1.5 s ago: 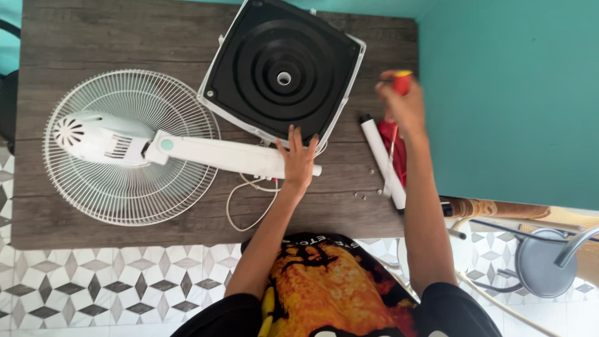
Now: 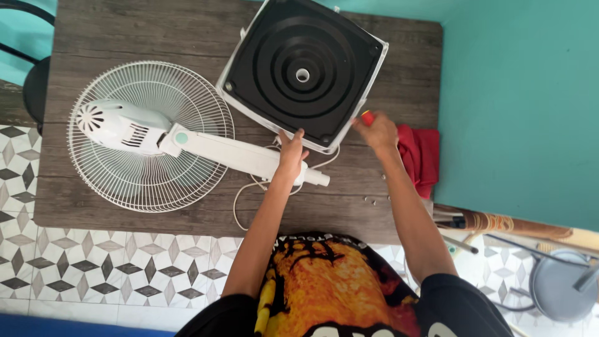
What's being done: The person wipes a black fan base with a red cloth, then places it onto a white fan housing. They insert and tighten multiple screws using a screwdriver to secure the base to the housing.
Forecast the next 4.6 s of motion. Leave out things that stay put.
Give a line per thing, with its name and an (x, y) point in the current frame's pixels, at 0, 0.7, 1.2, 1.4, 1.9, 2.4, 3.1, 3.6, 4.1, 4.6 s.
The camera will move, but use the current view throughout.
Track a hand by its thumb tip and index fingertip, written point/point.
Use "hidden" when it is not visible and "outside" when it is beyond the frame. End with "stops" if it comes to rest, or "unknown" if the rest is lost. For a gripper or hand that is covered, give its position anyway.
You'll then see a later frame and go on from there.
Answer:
red and yellow screwdriver: (372, 124) (407, 199) (398, 208) (397, 211) (358, 177) (345, 153) (343, 152) (343, 151) (349, 150) (391, 130)
black fan base with white rim: (302, 75) (317, 69) stops
small silver screw: (373, 202) (373, 202) (389, 201) (378, 193) (343, 169) (320, 150) (317, 146) hidden hidden hidden
left hand: (300, 134)/(282, 133) (341, 155)/(332, 138) (361, 202)/(363, 196) (354, 204)/(354, 198) (339, 168)/(341, 166) (318, 155)/(314, 151) (317, 150)/(315, 142) (319, 145)/(317, 136) (320, 144)/(324, 139) (321, 140)/(321, 138)
right hand: (351, 120)/(372, 117) (396, 194)/(402, 193) (388, 202)/(401, 204) (389, 203)/(399, 203) (344, 173)/(352, 167) (326, 145)/(329, 138) (325, 144)/(329, 137) (325, 145)/(328, 137) (327, 138)/(339, 134) (401, 110)/(403, 124)

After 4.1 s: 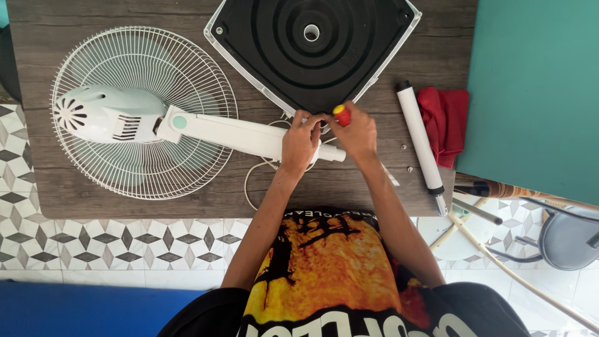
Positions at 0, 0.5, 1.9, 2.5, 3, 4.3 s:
red and yellow screwdriver: (353, 129) (407, 117) (368, 117) (358, 101) (355, 101) (357, 112)
left hand: (320, 124)/(325, 118) (322, 120)/(321, 117) (320, 119)/(317, 115) (336, 107)/(345, 89) (358, 112)/(359, 78) (355, 117)/(352, 88)
right hand: (328, 117)/(342, 111) (420, 92)/(422, 109) (360, 120)/(371, 103) (347, 106)/(368, 86) (351, 115)/(371, 72) (348, 132)/(370, 88)

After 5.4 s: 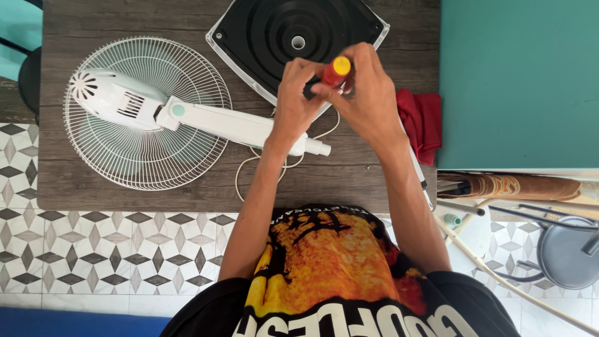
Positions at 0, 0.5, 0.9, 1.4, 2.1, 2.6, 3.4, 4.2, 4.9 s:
red and yellow screwdriver: (331, 79) (335, 81) (331, 77) (333, 79) (332, 80) (328, 75) (327, 85) (338, 88) (340, 95)
left hand: (338, 90)/(332, 68) (333, 92)/(331, 62) (335, 91)/(329, 65) (337, 103)/(329, 77) (334, 92)/(328, 73) (330, 90)/(327, 58) (326, 95)/(326, 65) (336, 99)/(334, 79) (338, 110)/(337, 90)
right hand: (314, 88)/(338, 51) (325, 93)/(342, 49) (324, 91)/(339, 50) (322, 87)/(337, 57) (318, 90)/(341, 56) (325, 94)/(338, 55) (319, 102)/(334, 62) (324, 102)/(345, 65) (321, 95)/(349, 80)

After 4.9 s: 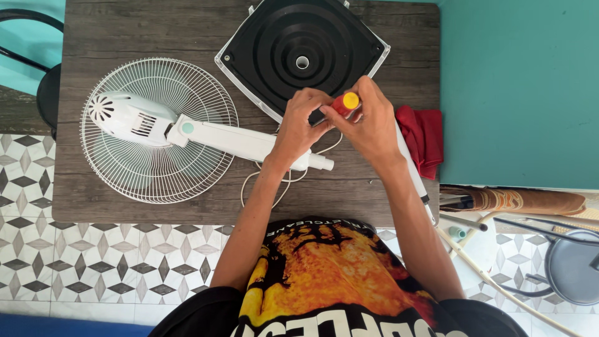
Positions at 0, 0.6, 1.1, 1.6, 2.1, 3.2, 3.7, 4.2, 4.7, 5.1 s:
red and yellow screwdriver: (340, 108) (340, 108) (345, 109) (335, 99) (337, 104) (328, 102) (333, 97) (330, 92) (332, 92) (339, 98)
left hand: (338, 122)/(337, 103) (334, 120)/(338, 99) (310, 128)/(313, 122) (312, 125)/(313, 122) (310, 119)/(315, 101) (333, 116)/(329, 92) (335, 109)/(341, 81) (330, 109)/(334, 73) (328, 108)/(334, 75) (297, 112)/(295, 105)
right hand: (321, 108)/(348, 94) (330, 118)/(347, 83) (330, 109)/(348, 93) (330, 109)/(334, 85) (323, 109)/(334, 94) (315, 99)/(343, 82) (316, 98)/(344, 79) (317, 100)/(339, 74) (316, 95)/(332, 76) (331, 82)/(346, 85)

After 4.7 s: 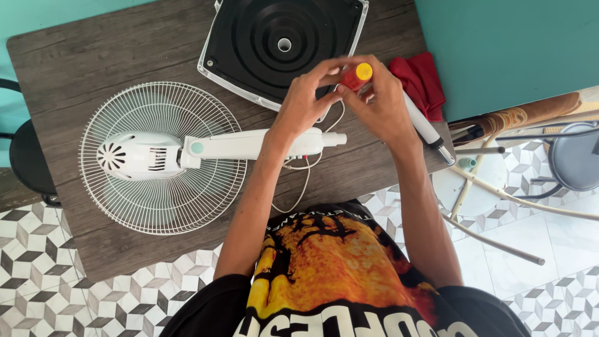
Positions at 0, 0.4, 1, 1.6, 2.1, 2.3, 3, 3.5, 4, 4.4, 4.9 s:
red and yellow screwdriver: (349, 82) (356, 85) (362, 87) (367, 86) (359, 81) (358, 84) (377, 91) (337, 114) (335, 115) (350, 113) (408, 156)
small silver screw: hidden (315, 107) (315, 107) (315, 107) (315, 107) (315, 107) (315, 107) (315, 107) (343, 122) (366, 134) (393, 148)
left hand: (344, 98)/(343, 62) (297, 104)/(292, 96) (311, 111)/(291, 112) (311, 112)/(300, 120) (310, 111)/(300, 119) (310, 111)/(300, 119) (313, 109)/(297, 116) (314, 111)/(298, 116) (310, 113)/(304, 117) (301, 118)/(298, 116) (364, 140)/(364, 139)
right hand: (340, 93)/(351, 69) (344, 72)/(361, 70) (359, 94)/(363, 77) (368, 86)/(379, 69) (356, 81)/(367, 63) (345, 76)/(373, 71) (399, 66)/(403, 72) (317, 107)/(319, 99) (314, 111)/(317, 105) (334, 109)/(337, 103) (395, 151)/(396, 149)

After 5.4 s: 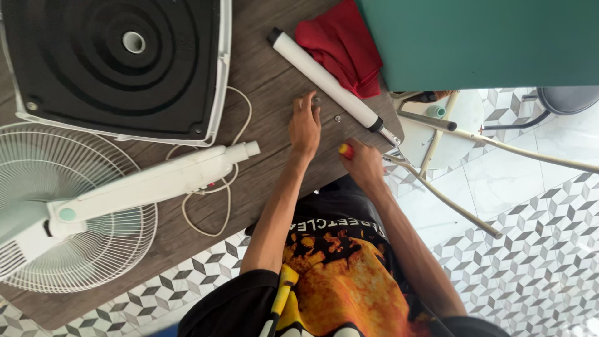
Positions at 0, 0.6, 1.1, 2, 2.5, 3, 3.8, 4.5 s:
red and yellow screwdriver: (351, 154) (344, 141) (259, 143) (244, 132) (242, 131) (238, 132) (201, 91) (204, 87)
small silver screw: (316, 101) (290, 115) (230, 135) (215, 135) (210, 129) hidden hidden hidden
left hand: (319, 108)/(315, 97) (300, 114)/(297, 115) (230, 139)/(231, 135) (217, 145)/(202, 126) (214, 140)/(207, 127) (218, 139)/(208, 127) (198, 116)/(200, 103) (202, 113)/(204, 100)
right hand: (341, 154)/(346, 142) (335, 141)/(338, 129) (229, 139)/(235, 130) (215, 135)/(216, 127) (210, 129)/(215, 121) (201, 126)/(220, 118) (141, 61)/(176, 93) (142, 53)/(176, 81)

